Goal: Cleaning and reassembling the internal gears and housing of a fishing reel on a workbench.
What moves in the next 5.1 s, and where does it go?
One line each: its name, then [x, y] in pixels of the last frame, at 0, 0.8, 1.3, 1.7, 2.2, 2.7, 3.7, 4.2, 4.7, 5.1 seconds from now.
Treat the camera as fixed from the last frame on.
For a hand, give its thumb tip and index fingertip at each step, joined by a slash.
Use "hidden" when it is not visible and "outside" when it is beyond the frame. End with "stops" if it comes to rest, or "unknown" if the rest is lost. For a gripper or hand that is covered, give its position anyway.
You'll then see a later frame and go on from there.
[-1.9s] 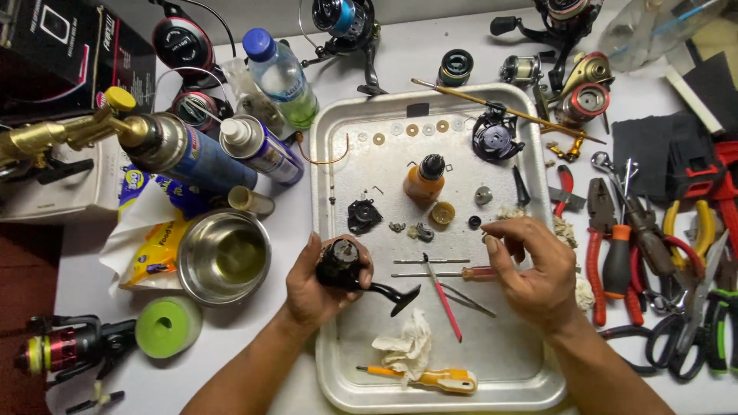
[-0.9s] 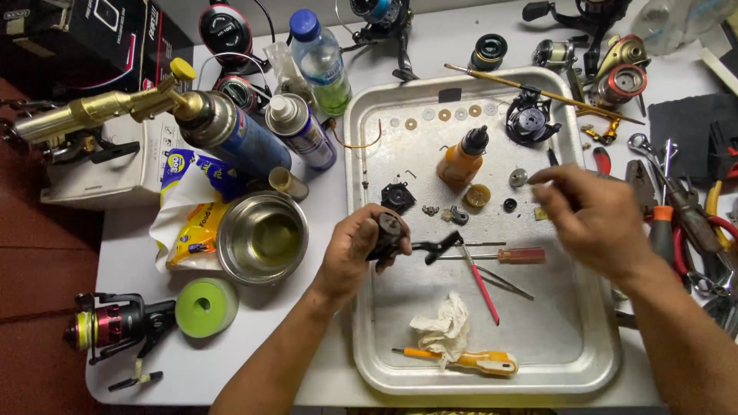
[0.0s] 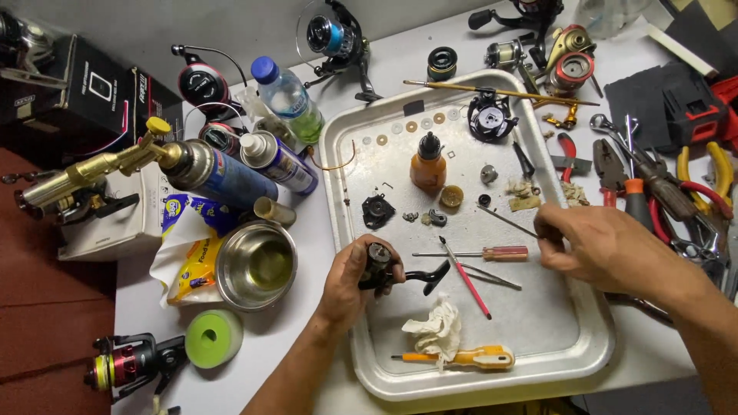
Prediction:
black fishing reel body: [378, 267] [400, 261] [417, 291] [421, 296] [426, 308] [416, 308] [400, 284] [362, 258] [368, 259] [371, 261]
thin metal reel shaft: [510, 222] [469, 213] [424, 240] [409, 252] [428, 243] [459, 250] [435, 237] [392, 194] [404, 207] [406, 212]
small red-handled brush: [466, 279] [466, 279] [466, 279] [466, 279] [466, 279] [466, 279] [466, 279] [466, 279] [458, 275] [479, 260]
left hand: [359, 241]/[395, 255] [405, 234]/[419, 240] [422, 254]/[437, 243] [428, 263]/[439, 235] [442, 271]/[447, 278] [429, 272]/[432, 278] [391, 240]/[404, 253] [352, 217]/[364, 229] [360, 217]/[376, 229] [366, 220]/[383, 230]
right hand: [540, 246]/[553, 234] [476, 233]/[478, 227] [455, 258]/[451, 256] [445, 264]/[442, 273] [449, 272]/[441, 261] [470, 242]/[467, 241] [475, 222]/[465, 235] [494, 231]/[496, 219] [475, 296]/[462, 286] [465, 294]/[458, 288]

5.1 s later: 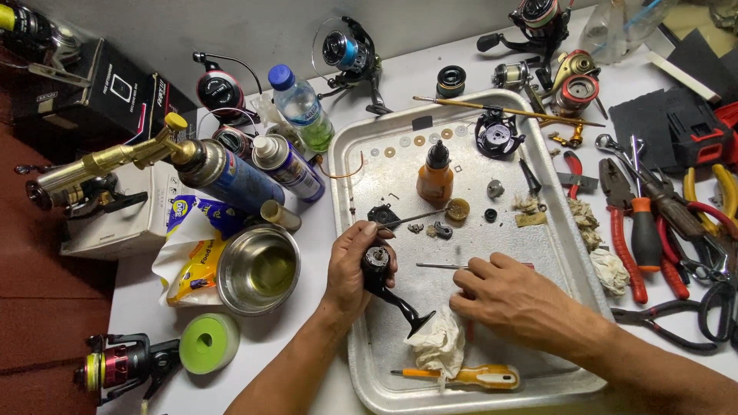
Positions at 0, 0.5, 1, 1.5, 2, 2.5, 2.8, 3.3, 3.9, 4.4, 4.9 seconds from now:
black fishing reel body: [376, 267] [396, 286] [418, 316] [417, 303] [418, 303] [416, 302] [415, 301] [415, 302] [411, 297] stops
thin metal reel shaft: [413, 218] [448, 236] [459, 255] [444, 231] [442, 233] [440, 228] [439, 227] [434, 224] [427, 220] [415, 214] [422, 217]
small red-handled brush: [479, 280] [553, 251] [528, 239] [511, 278] [508, 250] [495, 255] [502, 258] [452, 271] [495, 248] [470, 219] [454, 218]
crumpled white tissue: [438, 342] [551, 374] [522, 351] stops
left hand: [373, 226]/[388, 237] [396, 245]/[412, 250] [430, 277]/[435, 285] [420, 263]/[422, 277] [420, 264]/[422, 279] [417, 259]/[422, 277] [415, 257]/[421, 275] [413, 255]/[420, 276] [405, 248]/[414, 271] [397, 245]/[406, 263] [404, 246]/[413, 266]
right hand: [470, 308]/[463, 301] [507, 257]/[504, 240] [494, 244]/[490, 229] [483, 273]/[471, 257] [493, 253]/[485, 243] [488, 253]/[485, 238] [493, 252]/[490, 238] [467, 271]/[457, 255] [475, 254]/[469, 248] [487, 221]/[481, 215] [499, 226]/[493, 218]

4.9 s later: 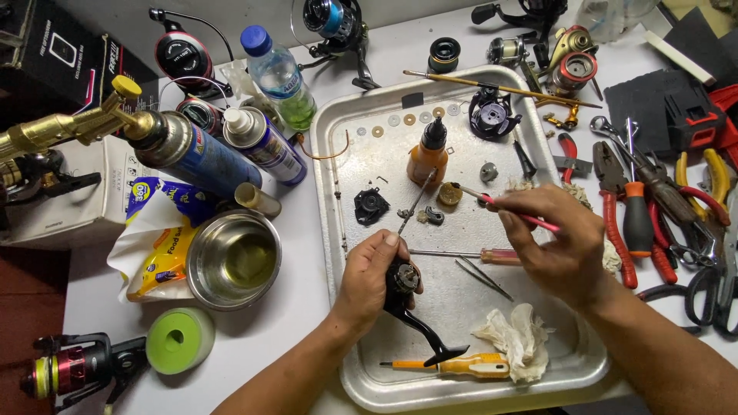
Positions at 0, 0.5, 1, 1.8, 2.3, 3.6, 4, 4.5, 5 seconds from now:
black fishing reel body: [401, 285] [405, 289] [406, 291] [409, 294] stops
thin metal reel shaft: [415, 203] [426, 207] [425, 211] [428, 213] [430, 215] [434, 218] [432, 218] [430, 213] [431, 211]
small red-handled brush: [510, 210] [488, 233] [488, 227] [502, 226] [499, 229] [486, 254] [498, 237] [488, 239] [484, 249]
left hand: [396, 234]/[405, 256] [402, 242]/[412, 265] [408, 243]/[416, 272] [414, 248]/[419, 274] [420, 252]/[419, 273] [420, 252]/[420, 272] [414, 252]/[415, 271] [411, 246]/[415, 272] [412, 245]/[422, 277]
right hand: [500, 213]/[493, 204] [484, 236]/[473, 227] [483, 238]/[469, 227] [494, 233]/[485, 224] [490, 235]/[477, 227] [478, 255]/[467, 249] [488, 243]/[476, 239] [485, 245]/[472, 236] [479, 250]/[465, 244]

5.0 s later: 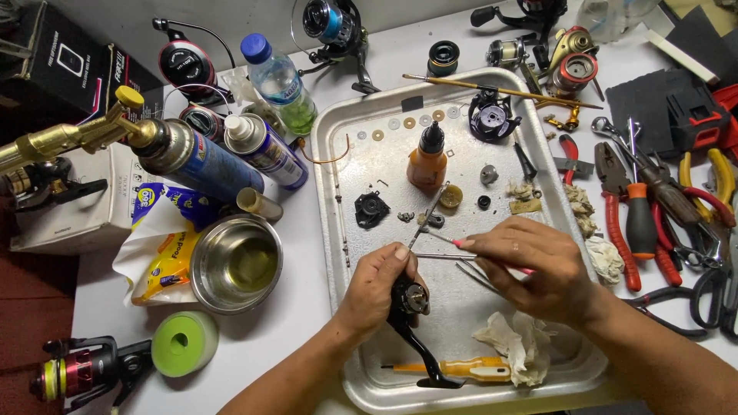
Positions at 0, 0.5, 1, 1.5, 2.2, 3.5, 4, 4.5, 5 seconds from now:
black fishing reel body: [407, 302] [407, 303] [407, 303] [381, 287] [402, 300] [396, 294] [396, 290] [401, 293] [406, 295]
thin metal reel shaft: [428, 216] [428, 217] [427, 216] [388, 194] [411, 209] [446, 236] [454, 263] stops
small red-handled brush: [482, 252] [507, 224] [478, 260] [474, 222] [492, 212] [481, 213] stops
left hand: [410, 249]/[420, 281] [406, 248]/[413, 276] [404, 246]/[411, 273] [372, 234]/[383, 256] [395, 250]/[404, 272] [374, 235]/[412, 255] [371, 233]/[411, 248] [381, 244]/[418, 254] [390, 245]/[426, 252]
right hand: [476, 254]/[463, 248] [495, 230]/[486, 221] [473, 258]/[459, 252] [490, 241]/[472, 226] [490, 220]/[502, 213] [482, 261]/[482, 244] [504, 252]/[493, 241] [508, 254]/[486, 245] [482, 258]/[480, 254]

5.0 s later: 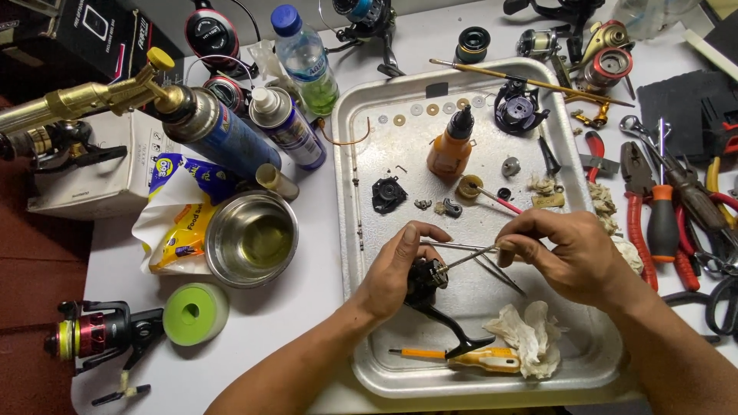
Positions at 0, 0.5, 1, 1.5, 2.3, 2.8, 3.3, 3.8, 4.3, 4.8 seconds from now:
black fishing reel body: [424, 280] [438, 293] [445, 288] [446, 291] [449, 292] [451, 293] [454, 294] stops
thin metal reel shaft: [470, 256] [474, 258] [480, 253] [481, 254] [487, 247] [481, 254] [493, 244] [483, 261] [499, 244] [488, 252]
left hand: [413, 228]/[446, 239] [428, 251]/[463, 244] [445, 255]/[466, 242] [449, 263]/[469, 240] [450, 266]/[469, 240] [453, 268]/[471, 241] [454, 272]/[473, 242] [457, 277]/[475, 245] stops
right hand: [503, 249]/[500, 245] [491, 248]/[495, 253] [499, 236]/[501, 254] [497, 236]/[505, 261] [507, 234]/[499, 242] [499, 236]/[493, 249] [519, 216]/[512, 230] [498, 234]/[493, 250] [520, 207]/[511, 225] [507, 220]/[505, 239]

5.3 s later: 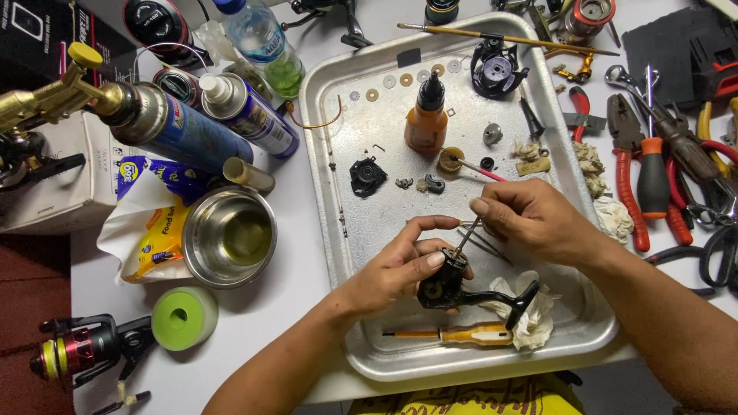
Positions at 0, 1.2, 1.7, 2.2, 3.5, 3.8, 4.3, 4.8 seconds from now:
right hand: [476, 204]/[490, 235] [470, 214]/[491, 248] [481, 196]/[489, 224] [475, 196]/[484, 225] [478, 191]/[491, 226] [477, 192]/[498, 230] [471, 203]/[467, 227] [482, 189]/[496, 221]

